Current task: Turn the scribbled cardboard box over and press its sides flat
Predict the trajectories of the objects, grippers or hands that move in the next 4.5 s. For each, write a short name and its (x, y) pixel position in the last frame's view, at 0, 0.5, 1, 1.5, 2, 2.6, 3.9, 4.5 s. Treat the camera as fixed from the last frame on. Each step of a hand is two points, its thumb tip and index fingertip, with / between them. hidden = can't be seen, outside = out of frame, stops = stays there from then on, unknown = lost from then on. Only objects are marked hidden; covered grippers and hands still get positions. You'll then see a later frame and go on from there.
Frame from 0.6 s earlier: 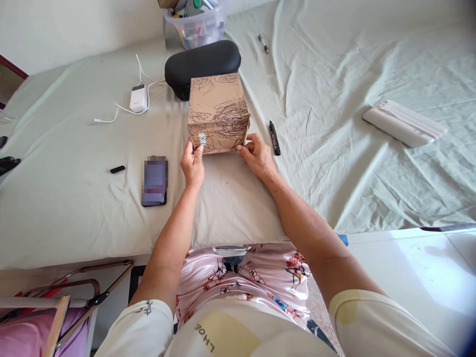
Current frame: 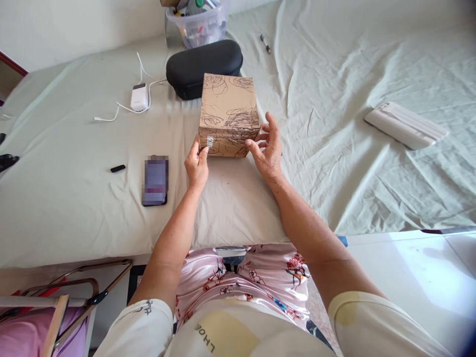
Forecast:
left hand: (207, 144)/(202, 134) (211, 147)/(207, 146) (213, 147)/(209, 147) (210, 147)/(207, 149) (209, 149)/(204, 148) (209, 148)/(204, 148) (207, 146)/(192, 128) (221, 152)/(220, 142)
right hand: (245, 140)/(260, 114) (260, 133)/(256, 123) (262, 132)/(259, 120) (260, 135)/(256, 121) (257, 135)/(255, 120) (257, 135)/(255, 119) (235, 156)/(226, 141) (244, 146)/(239, 129)

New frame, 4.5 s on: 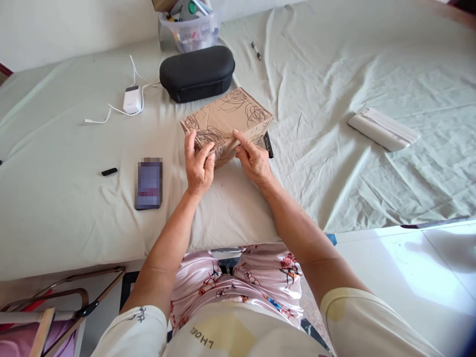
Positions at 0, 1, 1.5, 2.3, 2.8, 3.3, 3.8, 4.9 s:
scribbled cardboard box: (226, 124) (216, 123) (217, 121) (219, 119) (218, 120) (217, 119) (220, 125) (220, 116)
left hand: (214, 154)/(213, 144) (194, 158)/(189, 151) (192, 158)/(190, 156) (191, 156)/(190, 157) (188, 158)/(189, 157) (184, 155)/(185, 154) (175, 148)/(174, 137) (215, 150)/(207, 130)
right hand: (237, 148)/(232, 132) (248, 149)/(247, 147) (250, 142)/(252, 141) (202, 200)/(202, 195) (255, 136)/(251, 137) (248, 142)/(250, 128) (263, 134)/(258, 120) (212, 153)/(206, 130)

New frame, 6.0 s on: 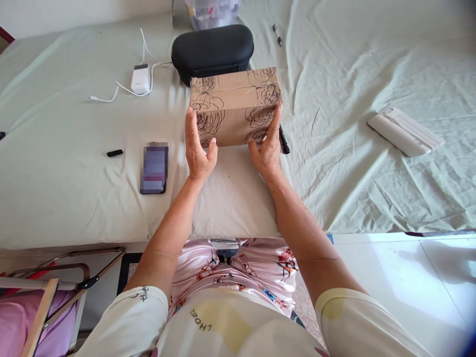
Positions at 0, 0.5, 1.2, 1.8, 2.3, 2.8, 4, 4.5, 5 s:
scribbled cardboard box: (235, 107) (236, 106) (230, 108) (225, 119) (229, 113) (229, 112) (235, 100) (233, 98) (228, 104)
left hand: (216, 137)/(192, 108) (214, 140)/(190, 120) (199, 136)/(177, 114) (214, 133)/(200, 119) (233, 148)/(227, 127) (216, 142)/(219, 126) (216, 144)/(217, 146) (223, 149)/(222, 140) (232, 151)/(223, 162)

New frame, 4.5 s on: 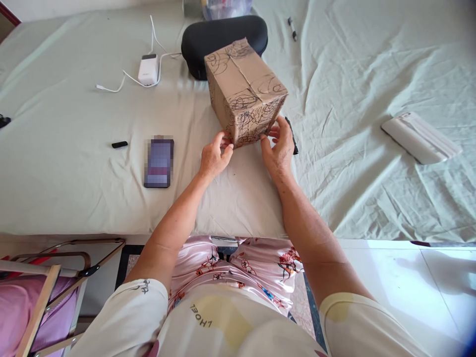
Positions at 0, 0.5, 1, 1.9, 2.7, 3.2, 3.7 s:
scribbled cardboard box: (244, 93) (238, 99) (235, 100) (224, 103) (229, 97) (236, 95) (235, 94)
left hand: (229, 146)/(230, 137) (239, 149)/(229, 159) (238, 145)/(241, 133) (224, 133)/(223, 117) (214, 134)/(213, 116) (220, 131)/(211, 124) (224, 132)/(214, 123)
right hand: (261, 137)/(273, 116) (270, 133)/(272, 116) (254, 139)/(253, 120) (253, 141)/(254, 119) (265, 135)/(264, 123) (251, 141)/(259, 118) (257, 138)/(258, 127)

